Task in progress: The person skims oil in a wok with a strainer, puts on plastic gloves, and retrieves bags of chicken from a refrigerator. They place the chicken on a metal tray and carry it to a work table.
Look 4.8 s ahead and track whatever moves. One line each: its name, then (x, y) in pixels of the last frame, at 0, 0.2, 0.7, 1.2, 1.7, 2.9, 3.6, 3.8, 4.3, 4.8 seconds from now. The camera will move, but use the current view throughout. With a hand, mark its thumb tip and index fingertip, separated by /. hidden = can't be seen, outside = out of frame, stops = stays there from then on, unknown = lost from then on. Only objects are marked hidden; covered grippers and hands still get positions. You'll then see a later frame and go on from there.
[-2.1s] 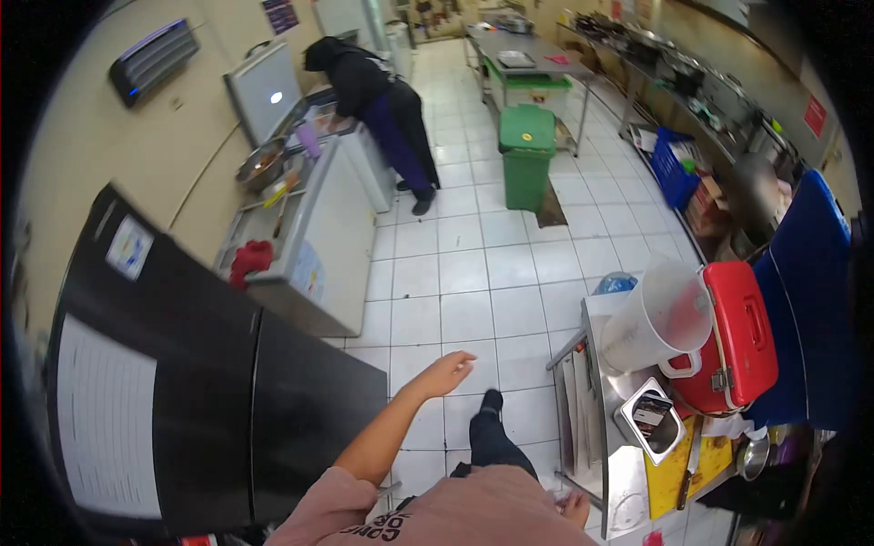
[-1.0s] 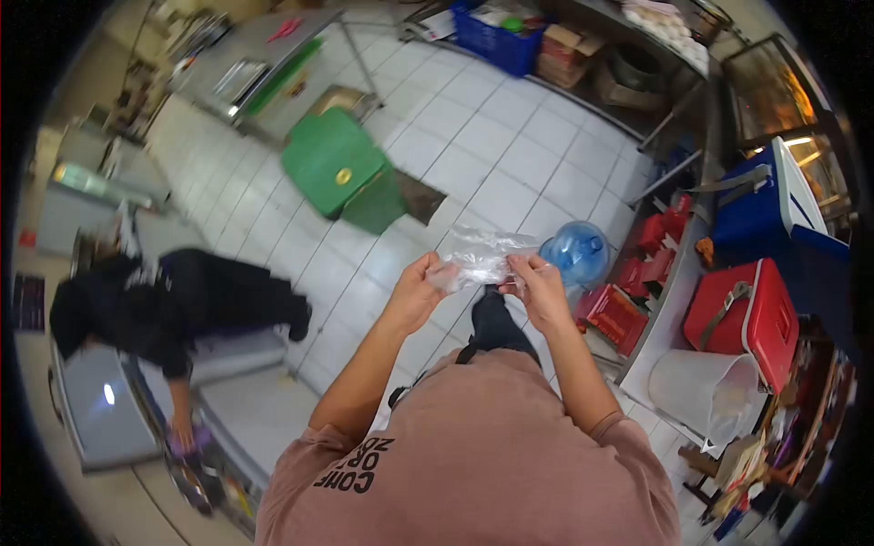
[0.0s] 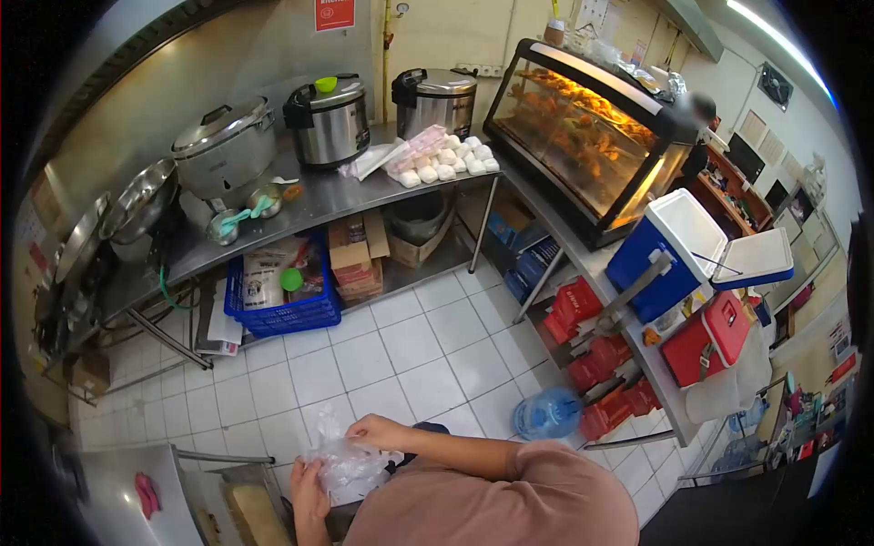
clear plastic gloves: (344, 461) (300, 413) (183, 348) (116, 330) (99, 312) (95, 335) stops
small mesh strainer with wire handle: hidden hidden hidden (141, 203) (141, 203) (98, 234) (77, 260) (77, 259) (97, 196) (107, 188)
left hand: (316, 461)/(312, 453) (275, 405)/(279, 397) (163, 368)/(171, 367) (103, 332)/(105, 339) (91, 314)/(93, 317) (89, 319)/(93, 324) stops
right hand: (349, 444)/(349, 446) (309, 398)/(309, 403) (194, 314)/(196, 318) (124, 274)/(126, 274) (115, 219)/(119, 218) (80, 237)/(82, 238) (64, 248)/(67, 250) (64, 244)/(67, 246) (81, 210)/(84, 208) (92, 196)/(94, 195)

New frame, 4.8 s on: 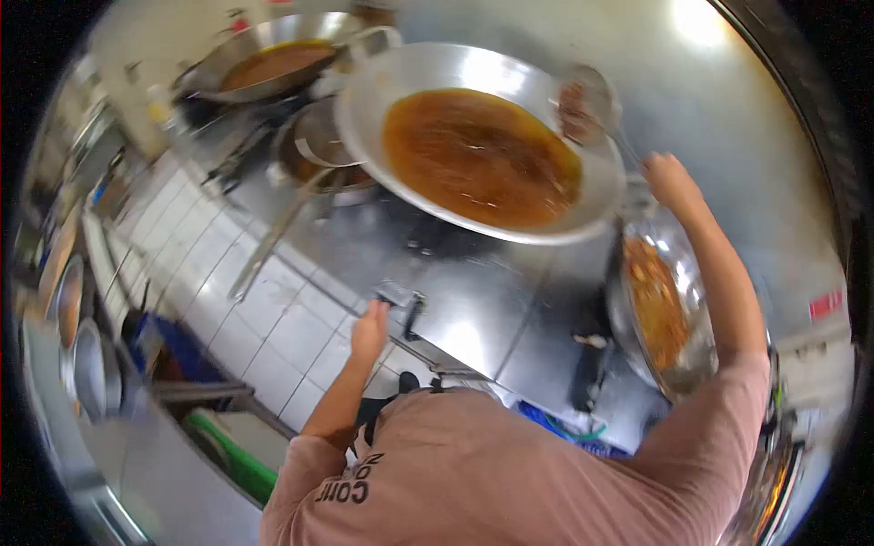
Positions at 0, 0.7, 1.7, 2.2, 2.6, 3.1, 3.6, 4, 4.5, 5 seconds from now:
clear plastic gloves: (397, 343) (397, 348) (254, 347) (182, 336) (162, 325) (173, 313) (170, 309) (187, 331) (269, 387) (373, 376)
small mesh strainer with wire handle: (591, 106) (487, 142) (438, 129) (432, 122) (435, 116) (401, 53) (359, 144) (319, 89) (496, 44) (549, 138)
large mesh strainer with thick steel handle: (325, 153) (325, 153) (325, 153) (266, 147) (264, 148) (273, 141) (273, 146) (280, 148) (301, 148) (301, 148)
left hand: (387, 308)/(380, 311) (376, 299)/(392, 310) (249, 270)/(277, 292) (197, 274)/(198, 291) (186, 278)/(187, 290) (200, 261)/(200, 276) (192, 255)/(192, 270) (190, 242)/(199, 278) (274, 330)/(279, 346) (382, 311)/(385, 322)
right hand: (655, 172)/(650, 168) (561, 182)/(551, 178) (432, 211)/(436, 203) (405, 208)/(412, 198) (397, 208)/(406, 201) (337, 182)/(350, 162) (330, 226)/(342, 199) (282, 226)/(284, 183) (541, 126)/(549, 132) (608, 191)/(609, 192)

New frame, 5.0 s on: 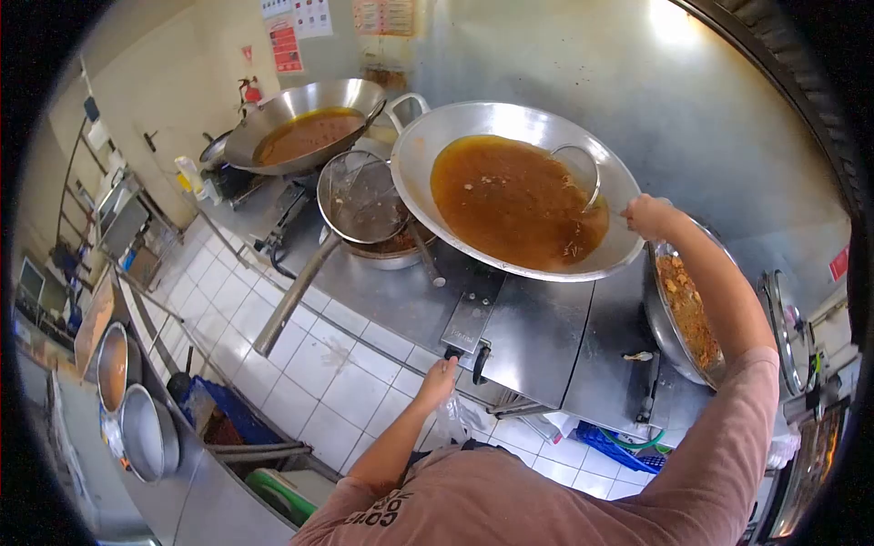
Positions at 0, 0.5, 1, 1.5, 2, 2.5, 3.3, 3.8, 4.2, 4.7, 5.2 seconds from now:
clear plastic gloves: (449, 420) (473, 405) (471, 407) (468, 409) (459, 408) (465, 411) (448, 411) (454, 405) (460, 408) (470, 414) (455, 415)
small mesh strainer with wire handle: (574, 179) (497, 207) (485, 209) (500, 187) (597, 148) (564, 203) (454, 206) (416, 195) (410, 183) (418, 186) (406, 183)
black stove knob: (452, 355) (456, 354) (456, 356) (457, 355) (457, 356) (453, 359) (439, 358) (425, 354) (417, 352) (397, 348) (384, 338)
left hand: (453, 360)/(455, 370) (446, 352)/(464, 362) (445, 354)/(466, 359) (445, 353)/(464, 360) (444, 354)/(460, 363) (446, 354)/(464, 363) (447, 352)/(463, 365) (458, 353)/(466, 366) (456, 351)/(465, 366) (459, 353)/(473, 370) (458, 353)/(466, 374)
right hand: (636, 222)/(636, 222) (582, 244)/(566, 236) (583, 246)/(568, 238) (601, 235)/(586, 229) (654, 195)/(650, 191) (634, 235)/(624, 231) (557, 257)/(547, 251) (491, 273)/(492, 266) (473, 273)/(476, 270) (447, 261)/(467, 257) (425, 259)/(448, 253)

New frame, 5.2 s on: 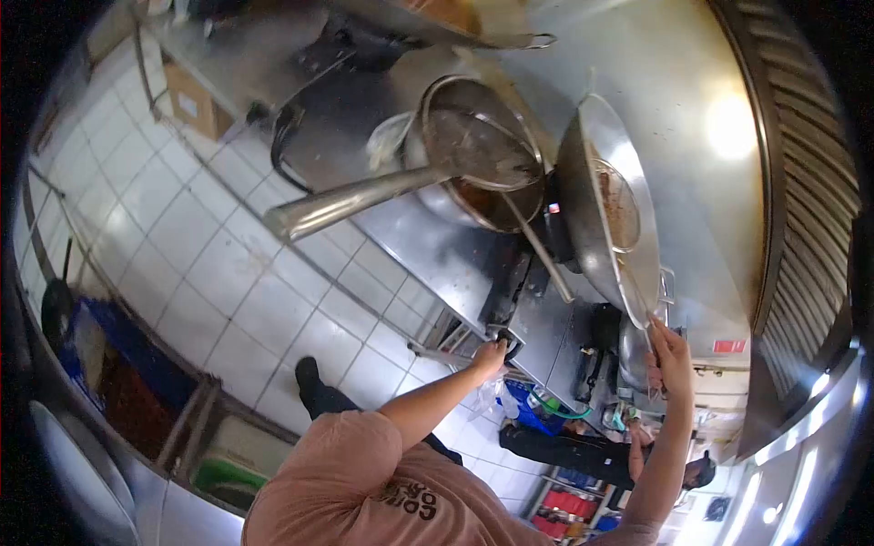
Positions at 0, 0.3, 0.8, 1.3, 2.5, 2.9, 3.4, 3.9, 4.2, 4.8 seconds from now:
clear plastic gloves: (496, 397) (479, 392) (389, 396) (322, 443) hidden hidden hidden hidden hidden hidden
small mesh strainer with wire handle: (616, 209) (633, 218) (652, 152) (497, 195) hidden hidden hidden hidden hidden hidden
black stove knob: (504, 343) (520, 357) (557, 394) hidden hidden hidden hidden hidden hidden hidden
left hand: (507, 338)/(503, 356) (494, 342)/(487, 360) (365, 360)/(372, 360) (243, 439)/(257, 419) unknown
right hand: (652, 331)/(646, 319) (659, 342)/(654, 325) (634, 291)/(638, 271) (502, 256)/(523, 227) unknown

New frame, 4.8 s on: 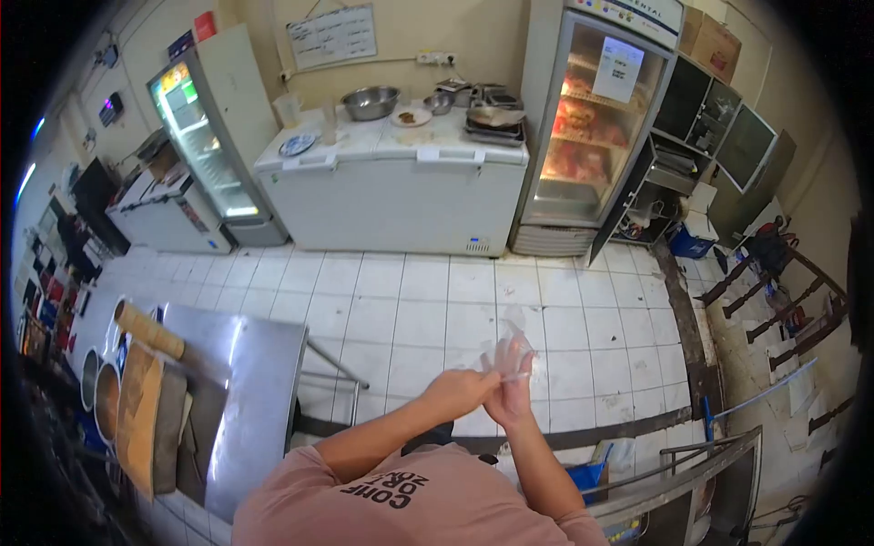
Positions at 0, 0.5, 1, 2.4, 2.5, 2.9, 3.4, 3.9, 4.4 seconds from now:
clear plastic gloves: (509, 355) (558, 244) hidden (370, 184) (342, 189) (287, 199) (209, 216) (150, 228) (119, 235)
left hand: (494, 394)/(485, 388) (588, 295)/(585, 286) (561, 169)/(554, 167) (363, 181)/(350, 178) (336, 200)/(326, 201) (273, 207)/(276, 212) (203, 219)/(205, 221) (152, 231)/(155, 230) (115, 239)/(121, 240)
right hand: (534, 354)/(515, 335) (635, 261)/(612, 253) (552, 163)/(566, 143) (372, 180)/(373, 185) (340, 174)/(343, 181) (284, 168)/(286, 170) (205, 218)/(204, 219) (153, 226)/(149, 226) (120, 237)/(116, 239)

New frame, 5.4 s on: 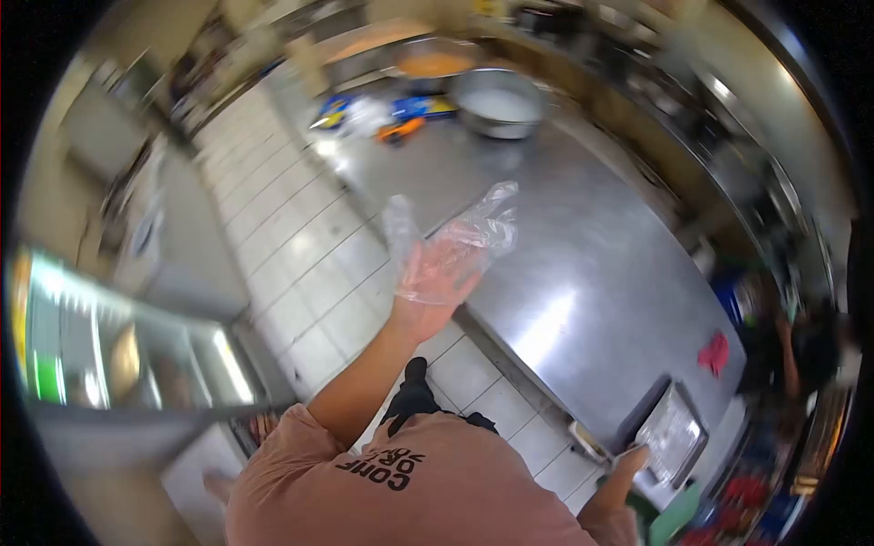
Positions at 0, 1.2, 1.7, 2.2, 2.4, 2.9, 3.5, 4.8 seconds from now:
rectangular metal tray: (671, 434) (467, 185) (467, 185) (467, 185) (467, 185) (467, 185) (467, 185) (279, 97)
left hand: (412, 243)/(453, 230) (319, 176)/(339, 172) (346, 117)/(344, 127) (309, 96)/(342, 90) (308, 95)/(335, 91) (213, 104)/(231, 78) (216, 97)/(236, 82) (188, 93)/(198, 95)
right hand: (642, 443)/(635, 445) (279, 258)/(275, 257) (350, 143)/(352, 141) (311, 170)/(320, 167) (366, 140)/(383, 133) (271, 137)/(275, 132) (394, 187)/(414, 201) (262, 55)/(266, 60)

